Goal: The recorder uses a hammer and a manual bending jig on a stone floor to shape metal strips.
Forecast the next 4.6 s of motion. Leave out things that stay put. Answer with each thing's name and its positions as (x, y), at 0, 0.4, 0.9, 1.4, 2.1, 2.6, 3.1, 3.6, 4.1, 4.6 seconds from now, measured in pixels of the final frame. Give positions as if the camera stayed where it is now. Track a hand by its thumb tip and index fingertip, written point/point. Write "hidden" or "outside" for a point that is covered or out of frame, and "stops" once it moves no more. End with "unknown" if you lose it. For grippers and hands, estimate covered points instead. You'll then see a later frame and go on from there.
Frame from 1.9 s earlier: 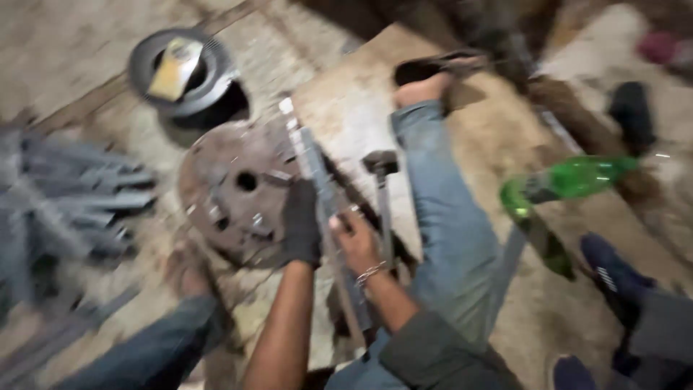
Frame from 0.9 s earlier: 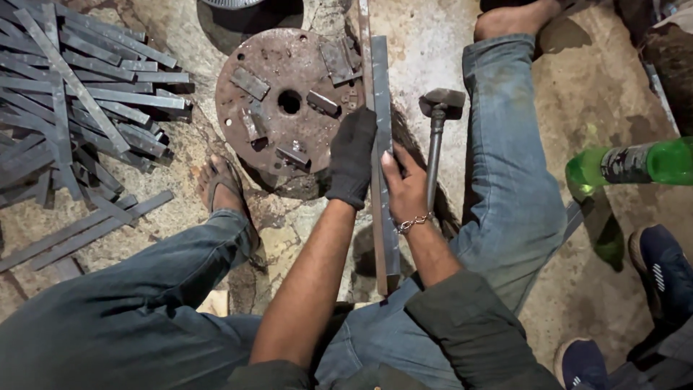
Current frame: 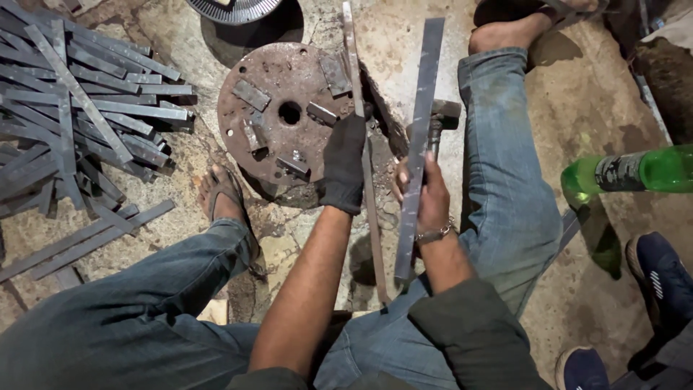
flat grey metal strip: (419, 149) (393, 165) (386, 165) (384, 168) (387, 169) (388, 165) (389, 174) (377, 161) (383, 187) (395, 163)
long rusty metal bar: (365, 154) (367, 150) (367, 150) (369, 154) (371, 156) (373, 158) (369, 163) (357, 155) (351, 159) (350, 212)
left hand: (357, 120)/(365, 113) (364, 123)/(369, 118) (368, 126)/(372, 121) (367, 129)/(373, 128) (369, 132)/(372, 129) (371, 132)/(376, 131) (373, 147)/(368, 135) (367, 140)/(368, 132) (368, 130)/(367, 132) (362, 210)/(349, 209)
right hand: (433, 156)/(411, 153) (393, 163)/(402, 140) (385, 165)/(394, 141) (382, 169)/(393, 145) (385, 170)/(395, 147) (387, 166)/(397, 143) (381, 176)/(391, 146) (375, 173)/(382, 153) (378, 172)/(384, 154) (393, 161)/(402, 145)

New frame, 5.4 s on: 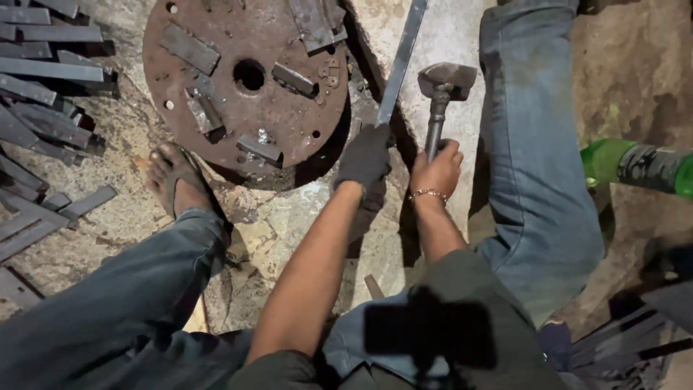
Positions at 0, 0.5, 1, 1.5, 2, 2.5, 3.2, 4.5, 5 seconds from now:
flat grey metal strip: (396, 76) (406, 67) (386, 135) (386, 116) (414, 164) (386, 148) (389, 126) (370, 129) (369, 145)
metal-handled hammer: (437, 119) (420, 95) (421, 81) (444, 131) (433, 160) (434, 156) (424, 156) (395, 107) (426, 94)
left hand: (384, 145)/(385, 141) (386, 151)/(388, 152) (377, 198)/(382, 214) (371, 176)/(381, 190) (395, 179)/(397, 199) (359, 198)/(359, 204) (376, 131)/(397, 162) (354, 189)/(365, 210) (360, 211)/(367, 234)
right hand: (419, 149)/(447, 143) (416, 121)/(425, 130) (416, 106)/(429, 119) (431, 141)/(448, 148) (406, 144)/(414, 121) (404, 139)/(414, 133) (418, 140)/(424, 132) (393, 137)/(401, 153) (411, 122)/(418, 132)

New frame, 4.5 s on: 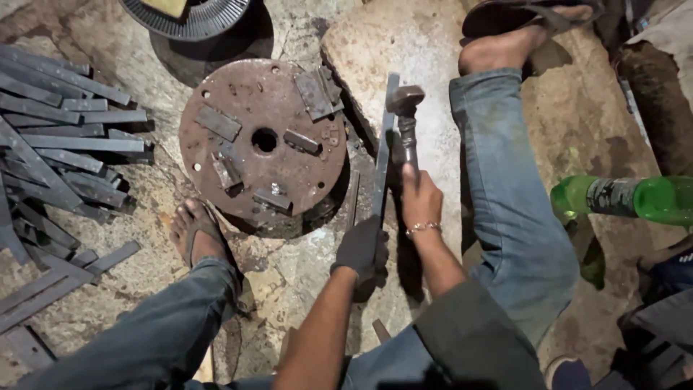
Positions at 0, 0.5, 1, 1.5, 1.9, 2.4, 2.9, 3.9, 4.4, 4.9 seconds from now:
flat grey metal strip: (383, 160) (385, 173) (394, 125) (400, 125) (387, 136) (386, 171) (391, 155) (405, 139) (410, 125) (339, 180)
long rusty metal bar: (351, 222) (351, 222) (351, 222) (351, 222) (351, 222) (351, 222) (351, 222) hidden hidden (349, 202)
metal-handled hammer: (408, 139) (431, 127) (422, 152) (425, 154) (421, 127) (410, 123) (424, 144) (427, 145) (432, 136) (425, 171)
left hand: (372, 212)/(383, 231) (380, 231)/(387, 252) (385, 142)/(408, 161) (396, 154)/(412, 175) (378, 214)/(376, 208) (381, 243)/(377, 255) (385, 235)/(386, 229) (403, 144)/(421, 157) (376, 192)/(383, 214) (360, 207)/(356, 211)
right hand: (404, 165)/(411, 179) (418, 153)/(423, 162) (417, 167)/(412, 186) (409, 177)/(413, 188) (406, 156)/(415, 161) (400, 151)/(411, 163) (415, 162)/(430, 172) (436, 156)/(426, 148) (412, 157)/(411, 170) (372, 224)/(377, 238)

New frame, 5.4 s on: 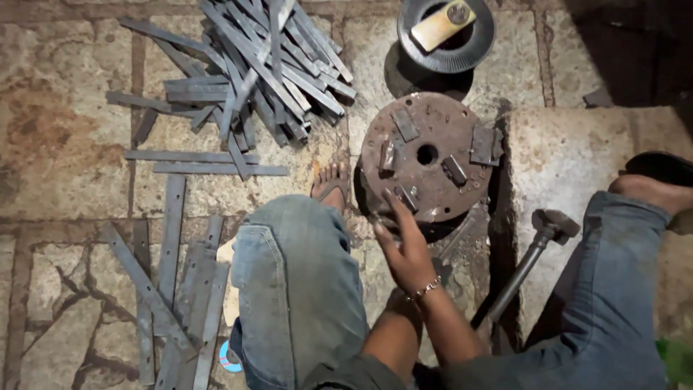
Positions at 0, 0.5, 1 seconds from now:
long rusty metal bar: (444, 255) (429, 267) (414, 279)
left hand: (420, 259)/(409, 260) (423, 274)/(408, 270) (422, 286)/(402, 276)
right hand: (379, 230)/(390, 196) (441, 250)/(468, 250) outside

